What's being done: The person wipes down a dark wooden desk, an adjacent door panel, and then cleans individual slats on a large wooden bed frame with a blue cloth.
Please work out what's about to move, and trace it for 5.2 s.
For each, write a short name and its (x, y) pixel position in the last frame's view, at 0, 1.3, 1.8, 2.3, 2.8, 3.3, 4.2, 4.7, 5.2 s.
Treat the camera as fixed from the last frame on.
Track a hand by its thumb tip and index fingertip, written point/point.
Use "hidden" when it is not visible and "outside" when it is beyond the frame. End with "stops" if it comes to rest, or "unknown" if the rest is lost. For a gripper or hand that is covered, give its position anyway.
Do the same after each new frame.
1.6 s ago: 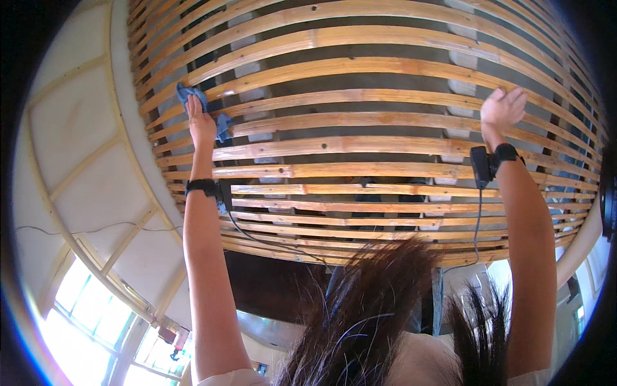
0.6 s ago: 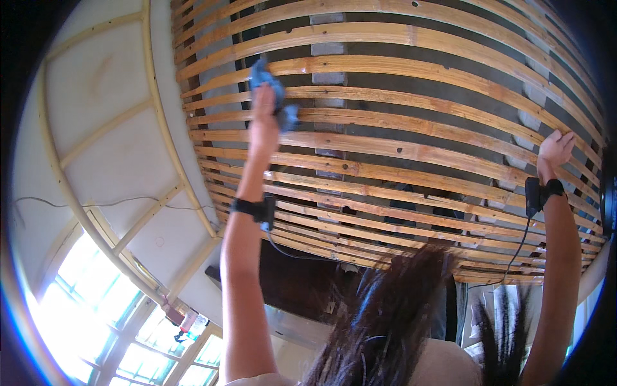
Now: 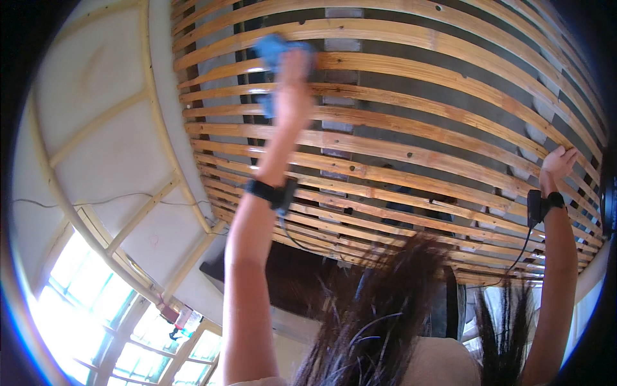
blue cloth: (280, 60) (455, 137) (258, 125) (345, 136) (499, 175) (515, 246) (325, 132) (465, 164) (449, 196)
left hand: (299, 86)/(303, 54) (429, 162)/(442, 129) (263, 135)/(254, 116) (360, 157)/(361, 130) (499, 202)/(515, 185) (510, 263)/(521, 242) (327, 192)/(301, 190) (327, 193)/(301, 191) (316, 187)/(289, 185)
right hand: (564, 147)/(576, 148) (561, 141)/(573, 144) (563, 140)/(576, 144) (559, 140)/(570, 145) (550, 122)/(569, 130) (526, 237)/(521, 222) (341, 151)/(327, 129) (456, 178)/(457, 161) (448, 214)/(452, 196)

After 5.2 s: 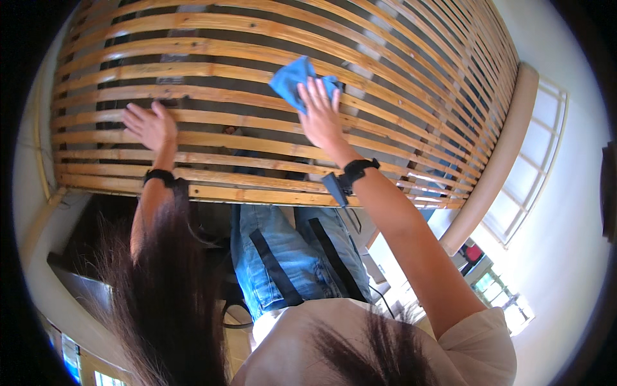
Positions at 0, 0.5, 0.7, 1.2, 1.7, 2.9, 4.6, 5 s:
blue cloth: (300, 83) (409, 124) (375, 132) (420, 148) (411, 177) (437, 201) (437, 201) (427, 196)
left hand: (154, 100)/(127, 104) (311, 124)/(268, 100) (323, 130)/(282, 101) (316, 128)/(278, 101) (321, 127)/(284, 99) (342, 280)/(335, 278) (374, 281)/(368, 275) (401, 168)/(404, 146)
right hand: (301, 111)/(303, 85) (385, 133)/(396, 120) (362, 146)/(366, 129) (403, 161)/(410, 148) (403, 190)/(406, 175) (412, 247)/(414, 242) (436, 233)/(438, 224) (414, 198)/(424, 187)

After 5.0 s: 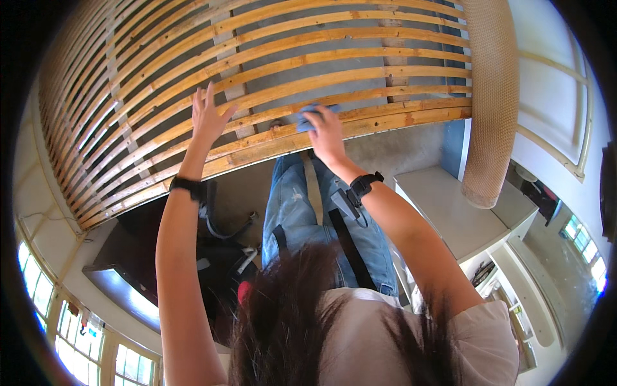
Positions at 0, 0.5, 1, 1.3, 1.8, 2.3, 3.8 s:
blue cloth: (312, 118) (426, 94) (385, 74) (458, 66) (390, 50) (390, 24) (241, 143)
right hand: (308, 131)/(308, 106) (424, 106)/(424, 89) (394, 90)/(391, 65) (450, 82)/(455, 65) (386, 75)/(384, 52) (383, 45)/(383, 27) (260, 159)/(244, 146)

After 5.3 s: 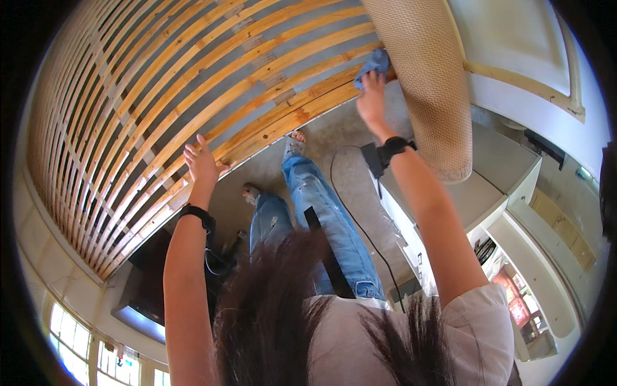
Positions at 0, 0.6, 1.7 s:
blue cloth: (373, 69) (283, 119) (166, 211)
left hand: (225, 167)/(196, 135) (227, 152)/(203, 132) (181, 211)/(166, 200)
right hand: (358, 91)/(356, 73) (303, 133)/(281, 123) (189, 185)/(174, 182)

